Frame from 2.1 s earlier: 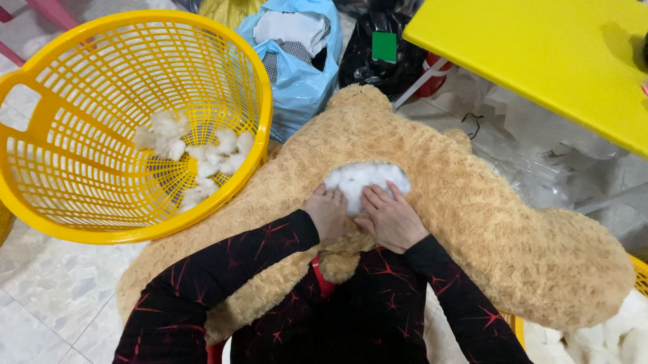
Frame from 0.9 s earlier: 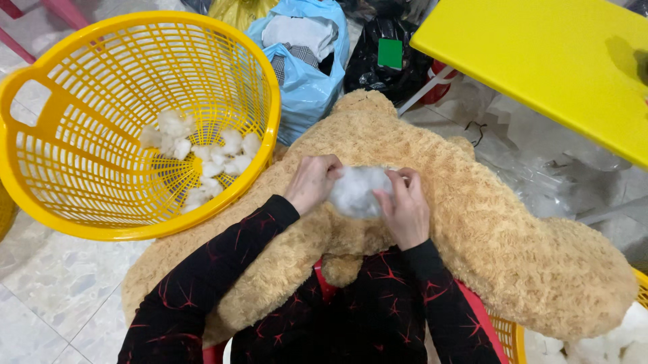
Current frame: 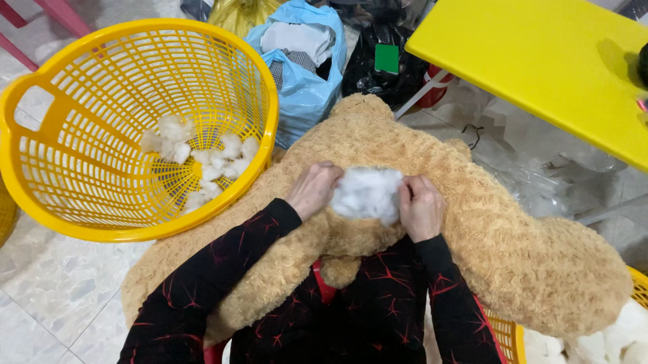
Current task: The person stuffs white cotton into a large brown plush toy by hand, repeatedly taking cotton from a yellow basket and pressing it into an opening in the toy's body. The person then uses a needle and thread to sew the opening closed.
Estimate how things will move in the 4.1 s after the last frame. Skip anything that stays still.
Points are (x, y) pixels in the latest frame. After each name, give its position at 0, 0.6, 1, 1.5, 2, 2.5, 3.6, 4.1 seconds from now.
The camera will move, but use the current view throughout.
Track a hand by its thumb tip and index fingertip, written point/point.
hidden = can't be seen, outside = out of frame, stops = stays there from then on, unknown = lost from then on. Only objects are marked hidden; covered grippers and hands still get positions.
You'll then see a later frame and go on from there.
white cotton clump: hidden hidden hidden hidden hidden (216, 159) (296, 148) (387, 175)
left hand: (334, 180)/(335, 182) (358, 217)/(357, 188) (349, 204)/(352, 183) (356, 206)/(358, 182) (221, 151)/(219, 141) (219, 151)/(217, 148) (278, 156)/(278, 142) (365, 175)/(370, 168)
right hand: (403, 182)/(403, 183) (373, 205)/(375, 185) (380, 191)/(382, 174) (372, 203)/(376, 179) (239, 200)/(234, 187) (217, 207)/(216, 199) (306, 167)/(305, 141) (395, 198)/(390, 187)

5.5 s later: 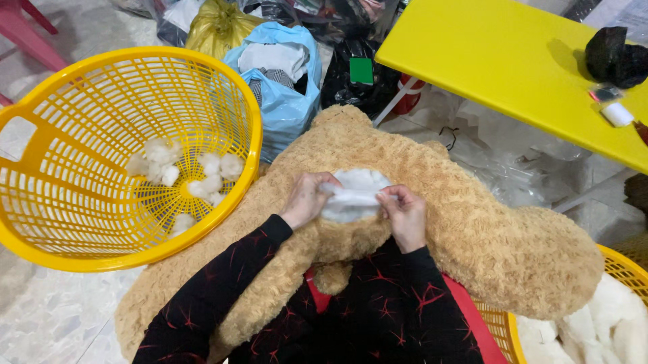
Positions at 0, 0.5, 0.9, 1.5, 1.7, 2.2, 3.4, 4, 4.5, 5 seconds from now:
white cotton clump: (356, 196) (343, 203) (342, 197) hidden hidden hidden hidden hidden hidden hidden
white cotton clump: (207, 178) (207, 178) (207, 178) (207, 178) (205, 176) (203, 171) (347, 175) (345, 182) (351, 180) (353, 185)
left hand: (330, 192)/(338, 187) (333, 247)/(329, 202) (329, 208)/(325, 193) (286, 209)/(290, 194) (196, 181)/(196, 164) (214, 197)/(217, 154) (358, 198)/(348, 158) (332, 186)/(339, 175) (311, 165)/(317, 161) (328, 212)/(331, 185)
right hand: (383, 195)/(384, 195) (355, 216)/(356, 195) (351, 210)/(351, 198) (340, 199)/(331, 193) (240, 204)/(231, 195) (212, 221)/(204, 212) (364, 199)/(363, 195) (343, 194)/(346, 146) (392, 175)/(388, 171) (340, 220)/(344, 183)

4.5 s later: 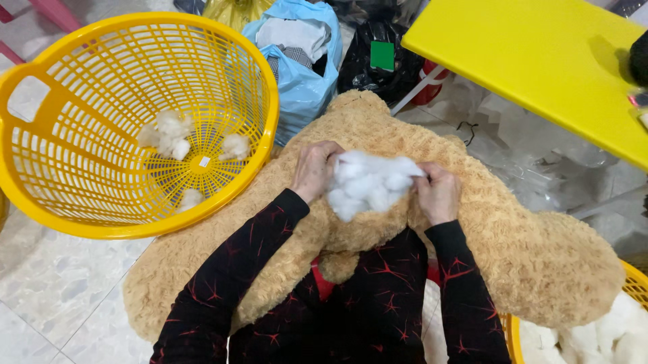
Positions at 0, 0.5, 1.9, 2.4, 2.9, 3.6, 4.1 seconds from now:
yellow plastic basket: (137, 125) (137, 125) (137, 125) (137, 125) (137, 125) (137, 125) (118, 111)
white cotton clump: (373, 174) (375, 180) (372, 182) (371, 180) (362, 181) hidden hidden
left hand: (333, 155)/(340, 151) (346, 205)/(351, 177) (340, 189)/(344, 184) (337, 207)/(351, 165) (357, 192)/(358, 166) (290, 201)/(305, 164) (210, 177)/(212, 141)
right hand: (415, 173)/(412, 168) (357, 214)/(365, 177) (387, 187)/(385, 184) (383, 201)/(392, 174) (370, 181)/(372, 162) (343, 199)/(325, 171) (206, 194)/(203, 187)

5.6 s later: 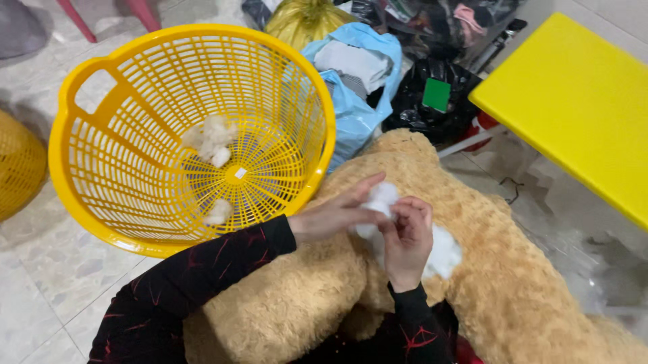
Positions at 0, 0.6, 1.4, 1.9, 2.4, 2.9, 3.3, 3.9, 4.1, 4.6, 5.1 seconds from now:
white cotton clump: (379, 205) (425, 230) (405, 224) (414, 225) (408, 233) (422, 234) (423, 230) (405, 222) (411, 217) hidden hidden
left hand: (373, 219)/(382, 175) (405, 221)/(411, 212) (390, 251)/(387, 218) (397, 273)/(411, 236) (363, 262)/(393, 235) (376, 272)/(375, 242) (412, 262)/(424, 230) (393, 239)/(393, 213) (396, 239)/(396, 216) (398, 259)/(415, 228) (406, 251)/(413, 218)
right hand: (381, 220)/(392, 205) (488, 258)/(494, 250) (410, 253)/(439, 237) (418, 263)/(427, 236) (422, 253)/(427, 226) (385, 251)/(389, 225) (431, 261)/(447, 233) (432, 230)/(443, 222) (431, 240)/(438, 238) (419, 274)/(420, 242) (437, 222)/(441, 221)

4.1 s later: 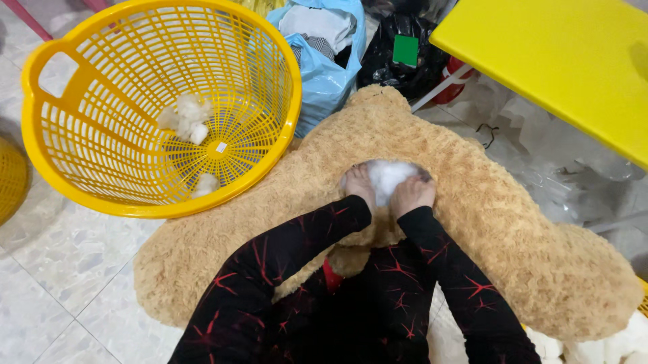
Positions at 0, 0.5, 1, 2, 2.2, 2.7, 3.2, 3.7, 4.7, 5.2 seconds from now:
large brown plush toy: (389, 188) (385, 191) (388, 190) (405, 195) (401, 193) (404, 192) (387, 198) stops
left hand: (369, 194)/(367, 172) (367, 206)/(379, 176) (379, 203)/(382, 171) (397, 222)/(393, 217) (394, 219)/(388, 213) (364, 203)/(378, 195) (345, 226)/(350, 205) (352, 227)/(349, 223) (364, 195)/(359, 178) (273, 160)/(271, 148)
right hand: (402, 191)/(409, 189) (387, 217)/(386, 189) (408, 175)/(413, 174) (519, 229)/(524, 218) (517, 230)/(519, 223) (409, 237)/(400, 214) (371, 226)/(372, 227) (379, 239)/(373, 195) (373, 174)/(380, 179) (340, 178)/(333, 162)

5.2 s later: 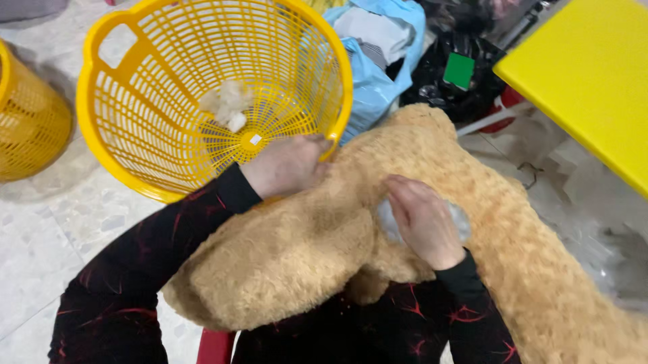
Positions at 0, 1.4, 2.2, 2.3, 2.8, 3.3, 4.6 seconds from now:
white cotton clump: hidden (409, 173) (438, 205) (432, 215) hidden hidden hidden
large white cotton clump: (228, 104) (228, 104) (228, 104) (228, 104) (228, 104) (226, 98) (382, 159)
left hand: (324, 167)/(322, 154) (393, 174)/(402, 164) (413, 196)/(412, 195) (417, 214)/(418, 207) (318, 140)/(330, 130) (237, 105)/(237, 85) (385, 158)/(383, 140)
right hand: (393, 199)/(388, 182) (409, 191)/(413, 177) (465, 220)/(465, 212) (447, 229)/(445, 214) (392, 185)/(388, 170) (268, 151)/(271, 143) (395, 160)/(410, 138)

